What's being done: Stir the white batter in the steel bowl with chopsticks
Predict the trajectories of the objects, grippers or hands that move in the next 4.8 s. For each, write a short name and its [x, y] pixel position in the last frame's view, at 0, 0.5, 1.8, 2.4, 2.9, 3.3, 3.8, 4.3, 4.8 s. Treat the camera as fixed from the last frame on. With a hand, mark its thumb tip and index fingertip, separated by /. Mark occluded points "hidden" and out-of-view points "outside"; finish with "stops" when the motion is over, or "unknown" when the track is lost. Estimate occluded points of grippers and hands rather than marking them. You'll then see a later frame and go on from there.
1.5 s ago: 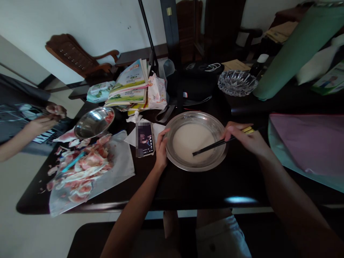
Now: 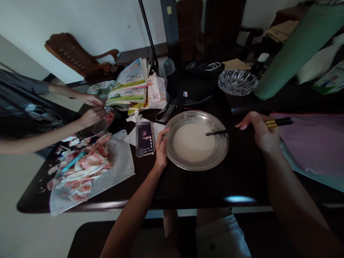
black chopsticks with gold bands: [248, 128] [220, 140] [236, 129] [217, 140] [251, 131] [215, 138] [248, 133] [227, 131] [229, 134]
right hand: [250, 112]/[241, 130] [219, 132]/[218, 141] [234, 119]/[230, 131] [214, 136]/[215, 141] [252, 113]/[246, 132] [212, 136]/[213, 141] [248, 115]/[243, 133] [225, 124]/[223, 133] [230, 124]/[226, 135]

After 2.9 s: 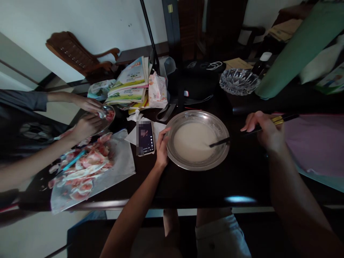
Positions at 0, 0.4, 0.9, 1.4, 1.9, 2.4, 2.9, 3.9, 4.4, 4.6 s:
black chopsticks with gold bands: [253, 131] [216, 138] [250, 133] [228, 131] [230, 134] [257, 135] [232, 131] [242, 135] [237, 131] [246, 133]
right hand: [254, 113]/[247, 132] [213, 135]/[214, 141] [250, 114]/[245, 133] [227, 124]/[224, 133] [231, 124]/[228, 135] [252, 118]/[247, 138] [230, 124]/[227, 134] [243, 119]/[238, 136] [236, 120]/[232, 133] [246, 117]/[241, 135]

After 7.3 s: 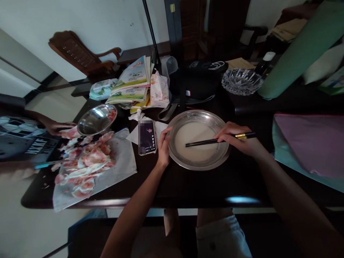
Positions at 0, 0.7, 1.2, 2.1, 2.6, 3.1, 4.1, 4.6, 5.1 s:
black chopsticks with gold bands: [221, 140] [225, 141] [251, 133] [254, 132] [223, 137] [249, 135] [234, 140] [241, 129] [223, 141]
right hand: [219, 135]/[219, 142] [224, 133]/[224, 143] [250, 117]/[246, 134] [254, 115]/[249, 134] [222, 132]/[221, 140] [249, 118]/[245, 136] [236, 125]/[234, 141] [240, 119]/[235, 132] [223, 133]/[223, 143]

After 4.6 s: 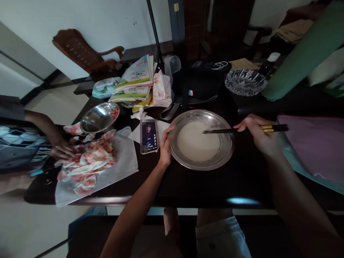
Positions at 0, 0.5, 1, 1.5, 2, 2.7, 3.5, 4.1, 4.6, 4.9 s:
black chopsticks with gold bands: [245, 130] [226, 141] [256, 132] [230, 133] [230, 140] [232, 141] [233, 141] [257, 133] [228, 134] [260, 131]
right hand: [244, 119]/[238, 132] [226, 133]/[225, 143] [256, 116]/[249, 134] [228, 128]/[226, 137] [228, 131]/[227, 143] [233, 129]/[231, 143] [234, 127]/[232, 141] [259, 115]/[251, 134] [225, 130]/[224, 138] [261, 114]/[252, 133]

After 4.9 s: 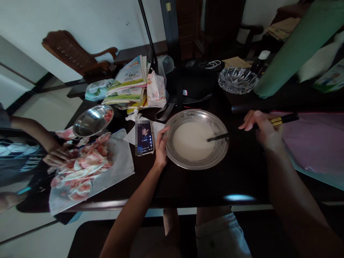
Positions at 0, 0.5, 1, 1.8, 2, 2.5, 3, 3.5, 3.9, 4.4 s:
black chopsticks with gold bands: [252, 129] [219, 136] [245, 134] [246, 133] [223, 140] [251, 128] [217, 136] [247, 133] [220, 135] [239, 137]
right hand: [253, 112]/[245, 131] [215, 132]/[215, 139] [245, 118]/[240, 136] [246, 116]/[241, 135] [221, 131]/[221, 142] [250, 112]/[244, 130] [215, 134]/[214, 141] [246, 116]/[242, 135] [216, 132]/[216, 138] [236, 123]/[234, 138]

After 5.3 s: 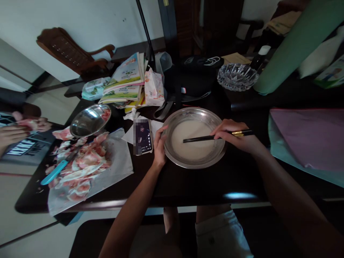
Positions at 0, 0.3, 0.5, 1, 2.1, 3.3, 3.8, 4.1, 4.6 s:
black chopsticks with gold bands: [218, 137] [239, 127] [241, 134] [239, 126] [236, 134] [237, 127] [219, 138] [232, 127] [225, 138]
right hand: [216, 133]/[216, 139] [236, 116]/[232, 130] [238, 119]/[235, 136] [235, 116]/[232, 129] [235, 123]/[230, 138] [234, 117]/[231, 130] [218, 132]/[218, 140] [229, 120]/[226, 130] [224, 128]/[223, 140]

